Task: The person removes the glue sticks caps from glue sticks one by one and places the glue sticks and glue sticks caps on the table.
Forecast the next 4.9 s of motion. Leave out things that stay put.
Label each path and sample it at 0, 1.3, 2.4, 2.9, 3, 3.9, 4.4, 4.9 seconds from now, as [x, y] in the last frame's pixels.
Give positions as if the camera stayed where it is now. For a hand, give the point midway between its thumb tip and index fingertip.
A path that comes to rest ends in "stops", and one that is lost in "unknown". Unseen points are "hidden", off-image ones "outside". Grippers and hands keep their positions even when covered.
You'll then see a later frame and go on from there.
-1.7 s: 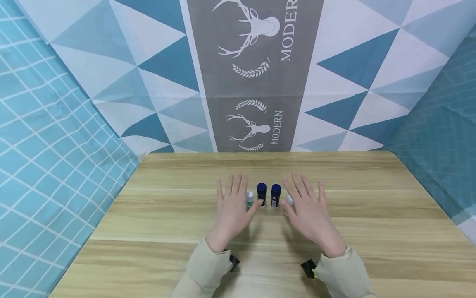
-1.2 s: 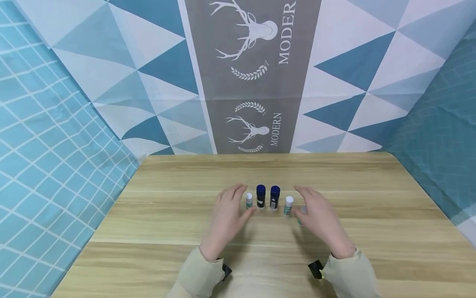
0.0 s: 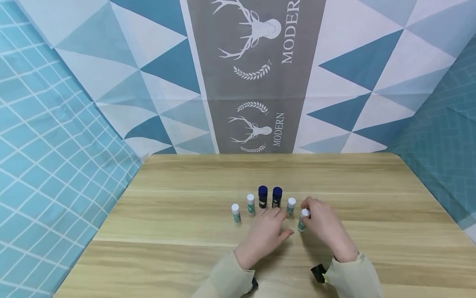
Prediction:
green glue stick: [302, 223] [274, 208] [272, 200] [272, 200] [272, 200] [271, 200] [266, 196] [250, 186]
white glue stick cap: [305, 214] [287, 205] [286, 198] [286, 197] [286, 198] [288, 197] [292, 195] [297, 192]
left hand: [288, 227] [276, 210] [272, 202] [272, 203] [272, 203] [270, 203] [264, 196] [249, 186]
right hand: [300, 215] [280, 208] [277, 201] [277, 201] [277, 201] [278, 200] [283, 198] [288, 195]

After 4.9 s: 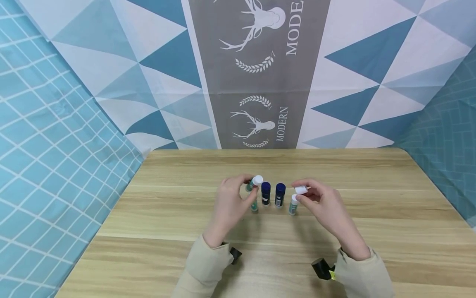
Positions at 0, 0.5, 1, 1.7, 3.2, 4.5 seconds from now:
green glue stick: [253, 184] [239, 177] [237, 176] [236, 181] [238, 185] [237, 185]
white glue stick cap: [301, 190] [306, 186] [310, 179] [306, 181] [305, 190] [304, 189]
left hand: [252, 183] [237, 177] [234, 177] [233, 183] [233, 186] [230, 191]
right hand: [291, 193] [298, 189] [304, 179] [302, 180] [300, 191] [306, 185]

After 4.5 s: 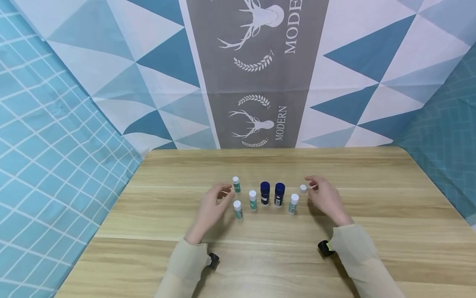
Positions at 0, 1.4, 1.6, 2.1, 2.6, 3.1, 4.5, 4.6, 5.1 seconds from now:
green glue stick: [238, 212] [239, 213] [239, 213] [238, 212] [238, 213] [241, 213] [267, 184] stops
white glue stick cap: [237, 204] [237, 205] [237, 205] [237, 204] [238, 206] [243, 206] [281, 184] stops
left hand: [229, 191] [237, 209] [236, 207] [237, 211] [238, 212] [239, 212] [271, 184] stops
right hand: [305, 185] [241, 207] [240, 208] [235, 207] [232, 207] [234, 207] [276, 182] [276, 182] [274, 187]

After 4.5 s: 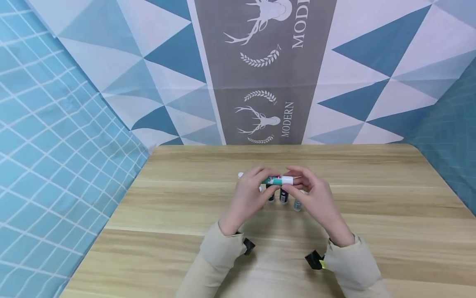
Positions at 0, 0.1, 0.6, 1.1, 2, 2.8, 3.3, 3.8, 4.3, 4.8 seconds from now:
green glue stick: [273, 180] [273, 181] [273, 182] [273, 183] [271, 182] [267, 178] [251, 171] [240, 170] [233, 176] [233, 183]
white glue stick cap: [287, 180] [287, 180] [288, 182] [288, 182] [291, 182] [299, 179] [313, 174] [319, 173] [320, 175] [320, 180]
left hand: [276, 181] [276, 181] [276, 183] [277, 184] [274, 184] [268, 179] [253, 170] [238, 169] [230, 177] [228, 181]
right hand: [282, 178] [282, 178] [280, 184] [282, 184] [283, 184] [291, 180] [305, 174] [310, 172] [312, 176] [314, 181]

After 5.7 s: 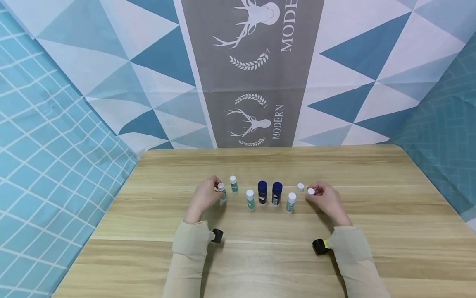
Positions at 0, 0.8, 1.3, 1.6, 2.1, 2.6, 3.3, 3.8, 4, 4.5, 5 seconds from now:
white glue stick cap: [250, 194] [250, 194] [250, 194] [250, 194] [250, 194] [250, 194] [250, 194] [251, 195] [254, 198] [259, 198] [261, 196]
left hand: [217, 191] [218, 193] [219, 191] [219, 188] [224, 185] [245, 191] [248, 206] [250, 208] [251, 208] [253, 208] [248, 202]
right hand: [305, 194] [307, 194] [307, 194] [308, 192] [308, 181] [289, 180] [256, 198] [253, 199] [253, 200] [252, 200] [257, 197]

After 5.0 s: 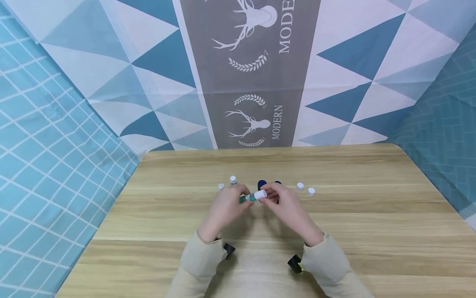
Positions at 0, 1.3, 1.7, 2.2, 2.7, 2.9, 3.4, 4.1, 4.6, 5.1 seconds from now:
green glue stick: [248, 198] [258, 192] stops
white glue stick cap: [260, 195] [273, 192] stops
left hand: [248, 201] [257, 196] stops
right hand: [257, 196] [268, 188] [267, 189] [267, 190] stops

